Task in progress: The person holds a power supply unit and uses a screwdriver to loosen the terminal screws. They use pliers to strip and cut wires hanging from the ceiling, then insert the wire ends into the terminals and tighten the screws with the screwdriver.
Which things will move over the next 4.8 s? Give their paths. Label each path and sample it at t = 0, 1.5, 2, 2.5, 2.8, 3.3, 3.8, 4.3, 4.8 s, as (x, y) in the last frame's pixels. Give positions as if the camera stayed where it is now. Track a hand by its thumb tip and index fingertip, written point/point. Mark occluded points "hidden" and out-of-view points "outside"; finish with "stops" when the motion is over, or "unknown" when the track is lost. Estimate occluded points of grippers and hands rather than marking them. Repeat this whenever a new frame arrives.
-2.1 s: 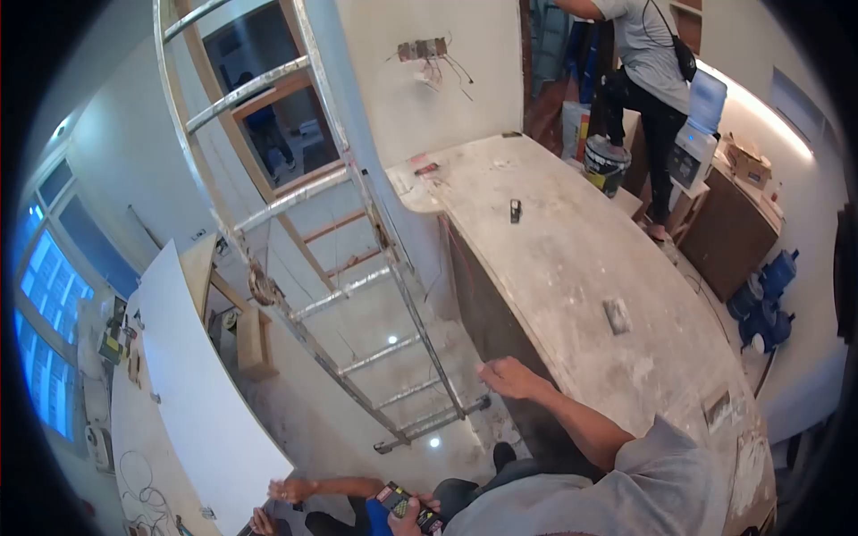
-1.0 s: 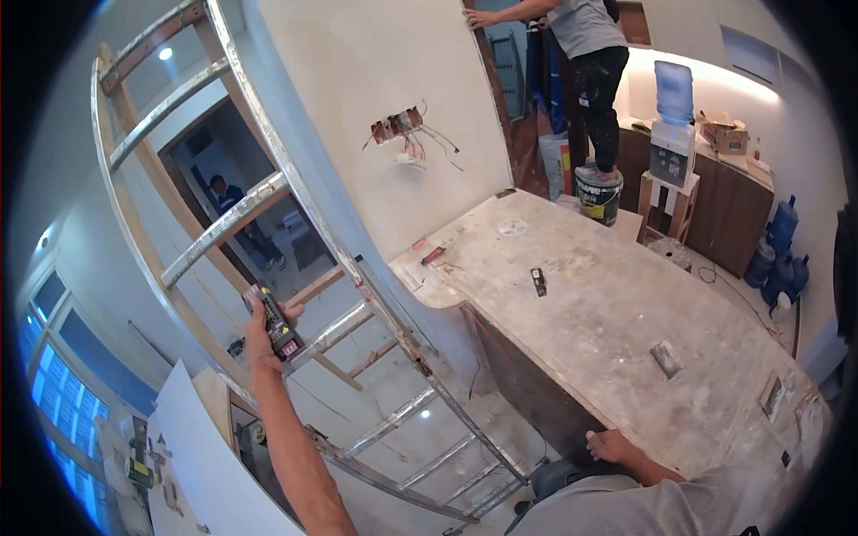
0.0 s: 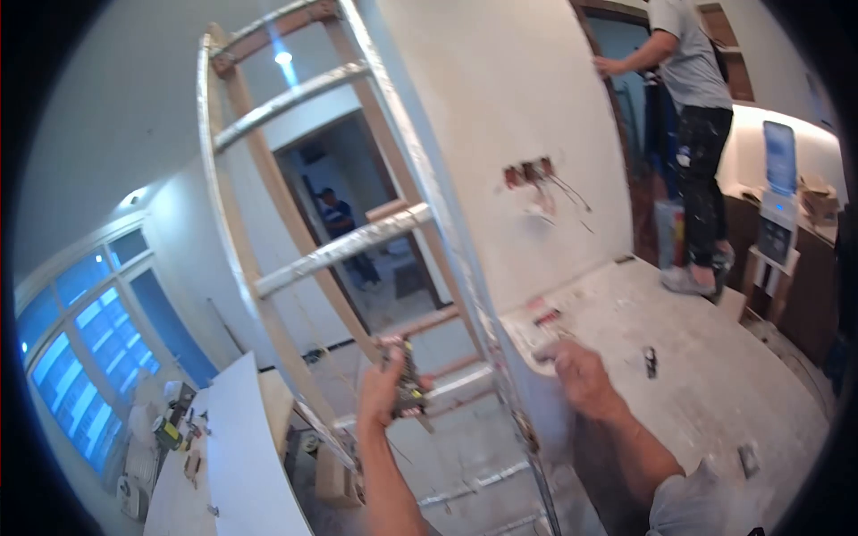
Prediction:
black power supply unit: (404, 377) (400, 357) (300, 178) (238, 10) outside outside outside outside outside
right hand: (559, 353)/(547, 358) (335, 35)/(346, 35) unknown

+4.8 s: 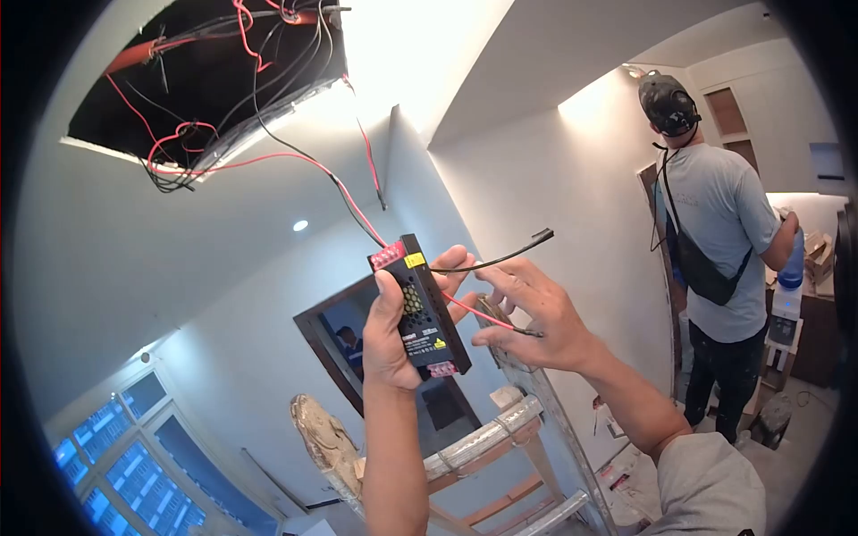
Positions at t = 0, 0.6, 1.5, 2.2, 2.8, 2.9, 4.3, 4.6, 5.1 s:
black power supply unit: (421, 307) (354, 392) (381, 421) (418, 430) (420, 423) (416, 420) (427, 458) (426, 474) (429, 458)
left hand: (368, 270)/(444, 274) (322, 362)/(367, 359) (339, 402)/(382, 383) (371, 401)/(419, 393) (380, 397)/(423, 394) (380, 396)/(422, 389) (383, 448)/(427, 425) (378, 465)/(422, 439) (389, 443)/(429, 427)
right hand: (482, 333)/(480, 267) (545, 388)/(540, 347) outside (438, 480)/(429, 456) (431, 449)/(441, 441) (430, 441)/(438, 432) (515, 518)/(511, 492) (459, 510)/(451, 491) (464, 493)/(459, 468)

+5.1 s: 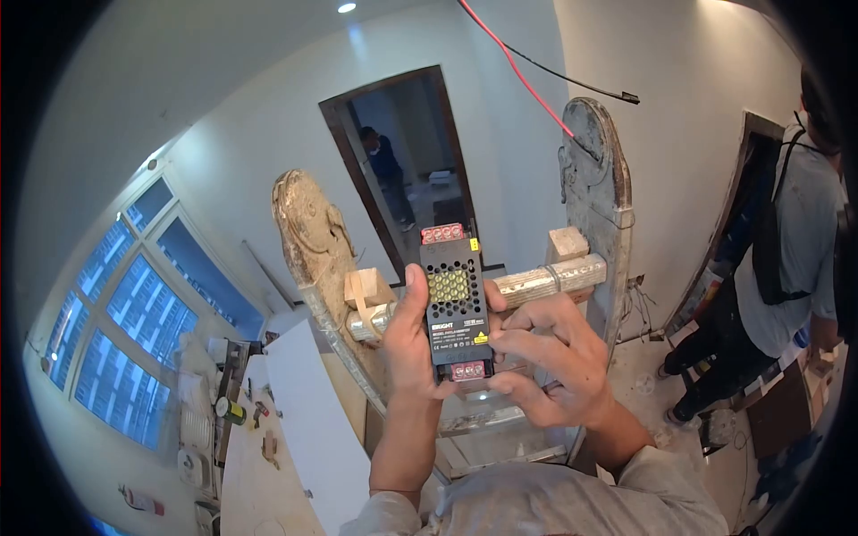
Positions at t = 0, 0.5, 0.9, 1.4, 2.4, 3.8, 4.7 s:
black power supply unit: (456, 303) (438, 304) (437, 275) (435, 262) (506, 285) (401, 237) (419, 245)
yellow and black screwdriver: hidden hidden hidden hidden (604, 258) (622, 335) (552, 137)
left hand: (404, 263)/(470, 255) (386, 265)/(460, 236) (384, 248)/(453, 208) (382, 229)/(464, 223) (444, 240)/(473, 186) (436, 276)/(344, 179) (418, 245)/(398, 199)
right hand: (490, 374)/(500, 338) (637, 361)/(641, 339) (589, 505)/(595, 506) (665, 444)/(666, 427) (535, 383)/(564, 308) (681, 366)/(682, 318) (642, 4)/outside

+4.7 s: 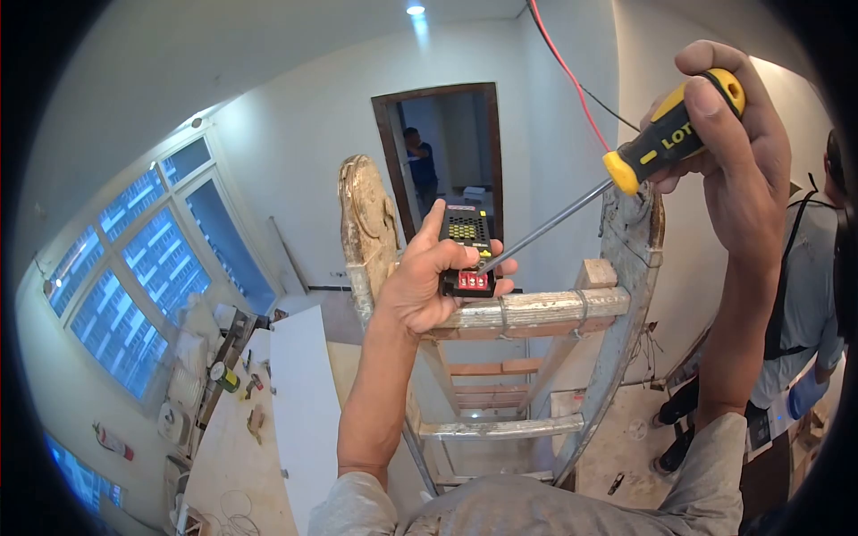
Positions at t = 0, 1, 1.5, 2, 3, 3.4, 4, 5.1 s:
black power supply unit: (468, 249) (475, 245) (475, 245) (475, 244) (475, 247) (470, 249) (484, 243) (483, 253)
yellow and black screwdriver: (614, 176) (559, 209) (575, 194) (565, 187) (555, 166) (549, 157) (508, 135) (516, 154)
left hand: (472, 248)/(453, 203) (487, 276)/(451, 184) (482, 271)/(453, 190) (484, 272)/(451, 188) (478, 265)/(469, 196) (476, 264)/(458, 196) (485, 212)/(493, 200) (484, 225)/(490, 223)
right hand: (704, 83)/(674, 56) (569, 145)/(634, 111) (627, 126)/(655, 111) (595, 108)/(618, 87) (499, 119)/(539, 76) (563, 120)/(541, 103) (472, 70)/(531, 78) (495, 104)/(544, 100)

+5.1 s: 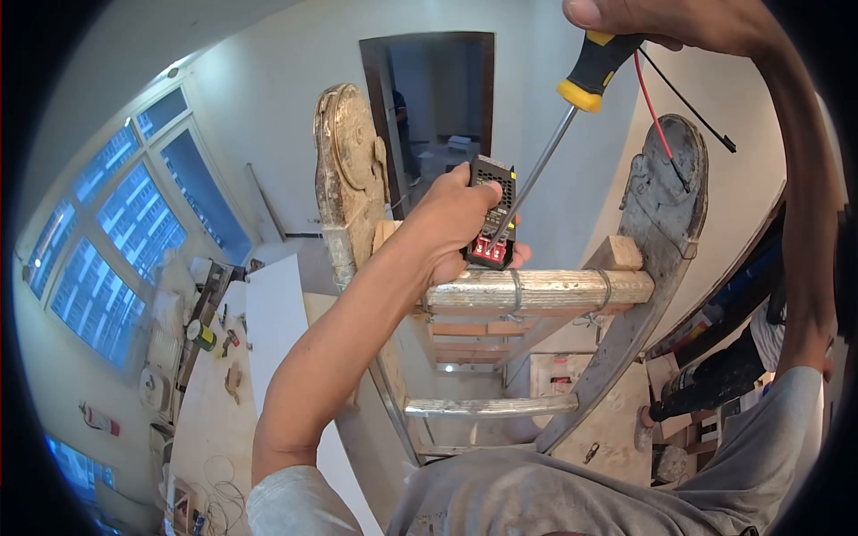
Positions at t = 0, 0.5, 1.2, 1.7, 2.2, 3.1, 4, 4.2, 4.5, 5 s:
yellow and black screwdriver: (576, 99) (587, 105) (556, 97) (547, 94) (551, 98) (578, 102) (580, 105) (581, 105) (586, 111) (620, 111)
right hand: (567, 26)/(617, 41) (608, 56)/(610, 50) (641, 60)/(597, 30) (571, 30)/outside (594, 24)/outside (619, 29)/outside (643, 40)/outside (648, 46)/outside (664, 65)/outside (687, 68)/(649, 21)

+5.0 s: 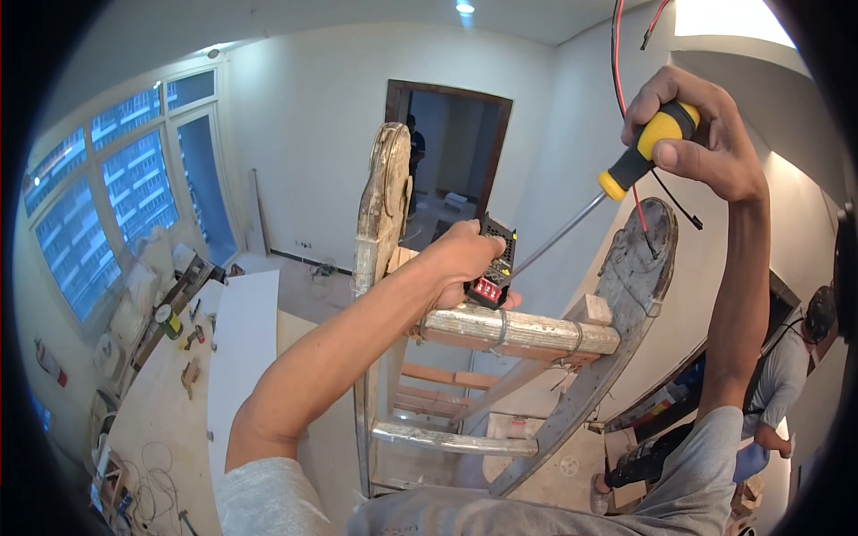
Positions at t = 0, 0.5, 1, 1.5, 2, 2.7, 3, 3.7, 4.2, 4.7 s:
black power supply unit: (495, 263) (495, 260) (495, 261) (493, 261) (494, 261) (482, 230) (488, 236) (457, 397) (470, 478) (495, 413)
yellow and black screwdriver: (609, 189) (602, 199) (614, 223) (601, 203) (595, 203) (736, 276) (732, 280) (720, 372) (512, 472) (524, 454)
left hand: (502, 238)/(504, 239) (503, 236)/(504, 238) (503, 238)/(503, 240) (502, 239)/(503, 239) (501, 239)/(502, 240) (486, 202)/(497, 197) (498, 196)/(505, 205) (460, 376)/(480, 367) (475, 421)/(486, 468) (493, 421)/(500, 380)
right hand: (661, 162)/(644, 125) (650, 164)/(642, 136) (680, 211)/(665, 174) (624, 137)/(661, 142) (643, 194)/(641, 150) (774, 252)/(746, 204) (765, 225)/(726, 186) (757, 351)/(728, 333) (500, 497)/(497, 448) (502, 461)/(520, 430)

